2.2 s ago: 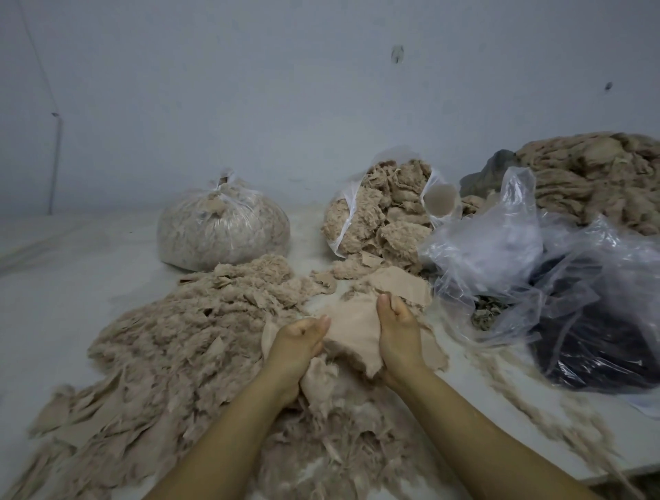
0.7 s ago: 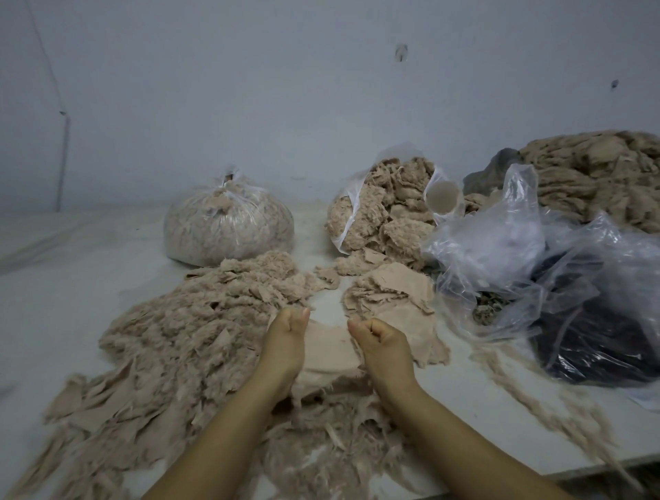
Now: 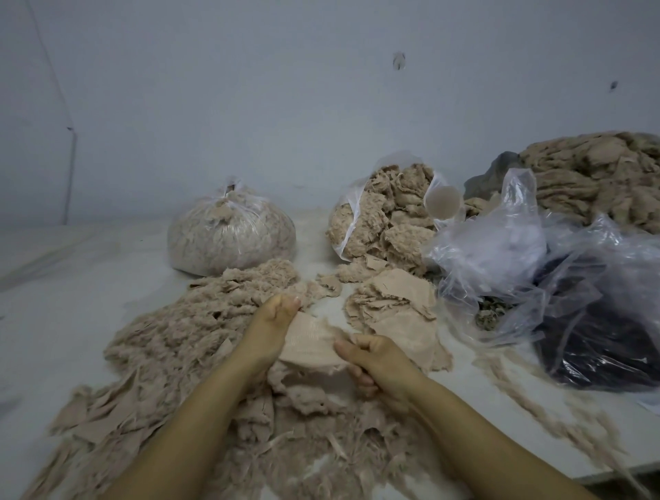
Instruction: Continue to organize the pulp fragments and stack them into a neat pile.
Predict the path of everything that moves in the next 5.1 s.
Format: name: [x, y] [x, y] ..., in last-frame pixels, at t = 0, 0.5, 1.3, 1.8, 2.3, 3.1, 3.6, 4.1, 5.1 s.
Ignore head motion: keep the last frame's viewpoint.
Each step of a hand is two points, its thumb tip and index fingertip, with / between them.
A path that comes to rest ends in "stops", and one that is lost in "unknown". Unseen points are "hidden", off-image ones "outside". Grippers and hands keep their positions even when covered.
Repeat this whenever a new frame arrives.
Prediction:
beige pulp sheet fragment: [311, 343] [325, 354] [340, 351] [346, 341] [370, 343] [356, 340] [382, 335] [399, 333] [399, 333]
beige pulp sheet fragment: hidden hidden hidden hidden hidden hidden hidden [306, 373] [312, 358]
left hand: [296, 293]/[294, 314] [315, 297]/[309, 318] [302, 312]/[309, 333] [323, 325]/[336, 333] [294, 303]/[314, 327] [356, 335]/[340, 339] [293, 320]/[292, 341] [299, 334]/[306, 356] [279, 310]/[274, 329]
right hand: [332, 341]/[350, 358] [320, 323]/[336, 337] [355, 313]/[351, 321] [365, 309]/[354, 313] [390, 302]/[385, 304] [369, 312]/[362, 327] [387, 302]/[389, 312] [303, 349]/[311, 345] [345, 327]/[339, 334]

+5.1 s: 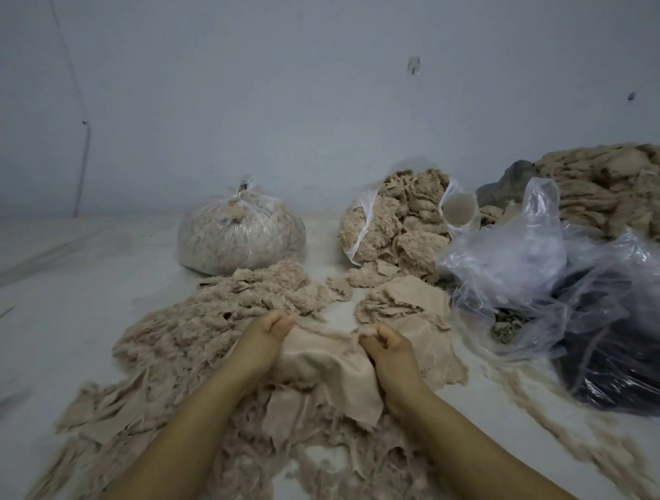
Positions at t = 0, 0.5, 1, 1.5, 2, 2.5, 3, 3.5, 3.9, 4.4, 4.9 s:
beige pulp sheet fragment: [328, 366] [280, 355] [326, 348] [333, 348] [351, 331] [379, 315] [391, 310] [418, 327] stops
beige pulp sheet fragment: hidden [281, 427] [288, 420] [296, 416] [307, 412] [274, 405] [304, 412] [306, 412] [306, 388] [293, 365] [308, 375]
left hand: [293, 314]/[287, 333] [268, 286]/[269, 307] [314, 312]/[303, 331] [305, 298]/[293, 322] [331, 339]/[315, 353] [294, 323]/[286, 350] [328, 347]/[318, 364] [336, 372]/[334, 370] [307, 317]/[301, 338] [275, 290]/[278, 310] [316, 303]/[323, 322]
right hand: [359, 335]/[354, 341] [354, 373]/[337, 369] [342, 306]/[351, 327] [342, 311]/[341, 332] [372, 292]/[365, 313] [405, 285]/[392, 291] [413, 280]/[408, 285] [333, 364]/[345, 366] [351, 342]/[354, 349] [333, 364]/[335, 373] [330, 320]/[325, 333]

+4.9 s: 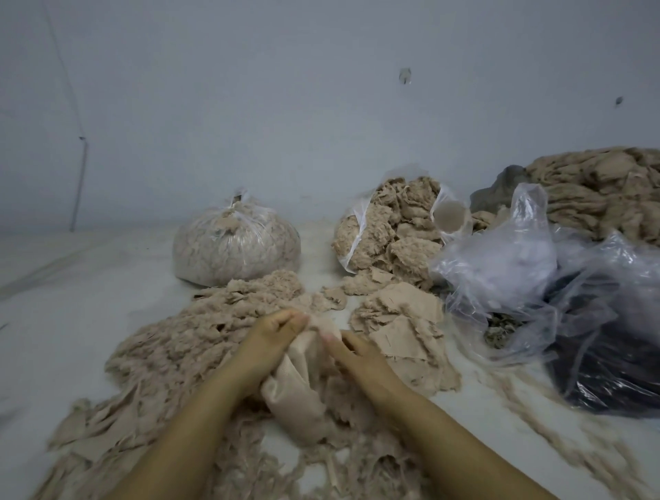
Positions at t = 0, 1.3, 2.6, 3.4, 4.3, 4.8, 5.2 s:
beige pulp sheet fragment: [299, 387] [339, 329] [342, 365] [318, 370] [413, 323] stops
beige pulp sheet fragment: hidden hidden hidden hidden [327, 364] [322, 376] [327, 373]
left hand: [307, 313]/[313, 332] [347, 347]/[343, 348] [336, 313]/[339, 313] [333, 310]/[333, 331] [309, 335]/[306, 344] [312, 333]/[298, 342] [306, 360]/[323, 326]
right hand: [320, 330]/[316, 343] [367, 287]/[359, 290] [345, 307]/[327, 322] [332, 317]/[333, 322] [356, 341]/[364, 357] [338, 367]/[347, 373] [334, 331]/[327, 356]

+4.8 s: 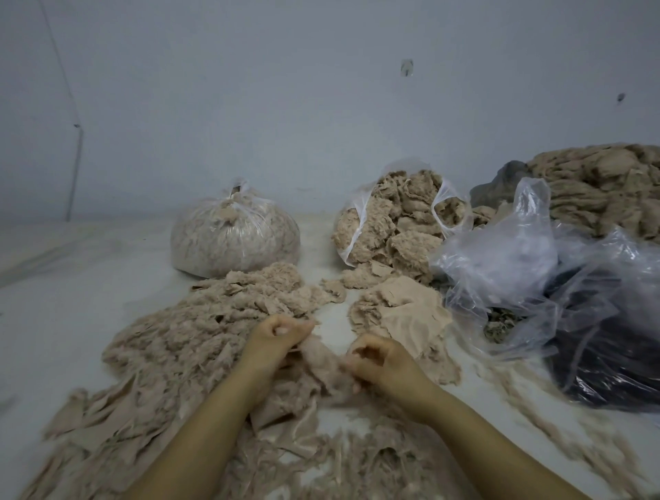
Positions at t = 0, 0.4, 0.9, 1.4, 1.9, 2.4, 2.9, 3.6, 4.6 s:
beige pulp sheet fragment: [325, 366] [331, 363] [296, 330] [332, 345] [392, 316] [410, 308] stops
beige pulp sheet fragment: hidden hidden [289, 398] [289, 398] [289, 398] [308, 379] [339, 377] [336, 364] [333, 350]
left hand: [312, 324]/[299, 334] [306, 352]/[324, 318] [275, 297]/[289, 302] [307, 304]/[316, 329] [304, 333]/[302, 343] [293, 331]/[290, 349] [312, 334]/[304, 355] [294, 304]/[308, 322] [307, 318]/[315, 328]
right hand: [339, 358]/[348, 364] [335, 323]/[328, 348] [368, 332]/[380, 359] [348, 320]/[342, 331] [409, 304]/[403, 297] [317, 361]/[327, 365] [338, 318]/[334, 342] [341, 315]/[343, 331] [356, 299]/[350, 299]

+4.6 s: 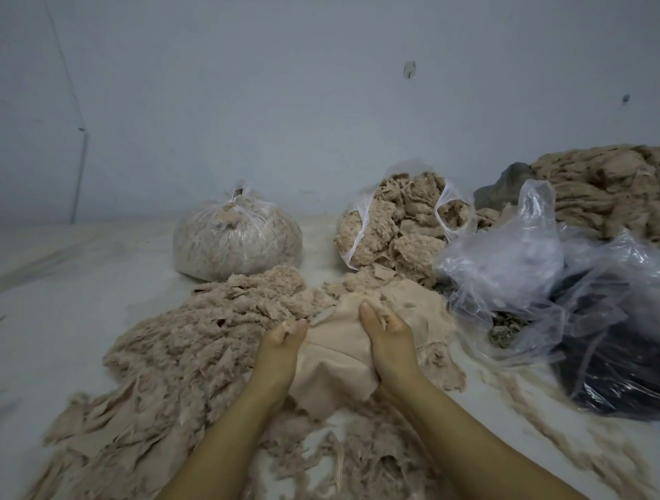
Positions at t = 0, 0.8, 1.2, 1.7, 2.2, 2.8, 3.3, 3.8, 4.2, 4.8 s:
beige pulp sheet fragment: [335, 356] [362, 324] [376, 317] [404, 315] stops
beige pulp sheet fragment: hidden [327, 400] [317, 404] [322, 391] [338, 379] [348, 362] [306, 344] [359, 345] [363, 369] [417, 267]
left hand: [308, 323]/[317, 333] [350, 338]/[352, 357] [346, 369]/[336, 387] [333, 347]/[331, 364] [299, 327]/[307, 341] [326, 322]/[329, 309] [293, 300]/[299, 316] [309, 326]/[317, 335] [340, 323]/[340, 342] [377, 310]/[374, 317]
right hand: [359, 303]/[352, 304] [369, 299]/[363, 311] [386, 292]/[381, 296] [430, 281]/[434, 278] [339, 345]/[339, 363] [346, 323]/[336, 337] [372, 335]/[357, 362] [364, 321]/[370, 327] [349, 339]/[359, 331] [424, 255]/[423, 252]

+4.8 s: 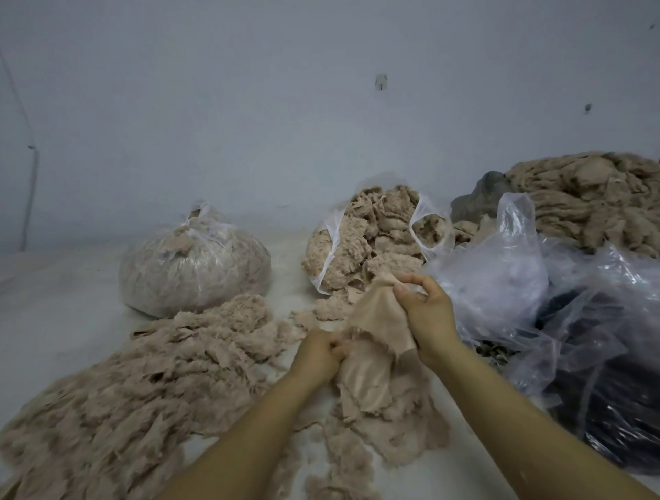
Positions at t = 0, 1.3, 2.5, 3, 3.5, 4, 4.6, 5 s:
beige pulp sheet fragment: [379, 314] [297, 423] [296, 436] [371, 345] [383, 340] [383, 340] hidden hidden
beige pulp sheet fragment: hidden hidden hidden hidden [341, 386] [313, 388] [368, 367] [368, 367]
small beige pulp fragment: hidden hidden hidden hidden hidden [238, 493] [238, 493] outside
left hand: [347, 346]/[344, 356] [286, 368]/[306, 363] [308, 359]/[315, 379] [347, 319]/[349, 335] [317, 397]/[316, 392] [303, 364]/[294, 353] [220, 467]/[219, 450] outside/[247, 492]
right hand: [396, 283]/[395, 280] [318, 355]/[321, 368] [323, 349]/[318, 358] [402, 309]/[402, 320] [374, 360]/[371, 353] [341, 340]/[340, 345] [324, 482]/[339, 492] [272, 496]/[287, 489]

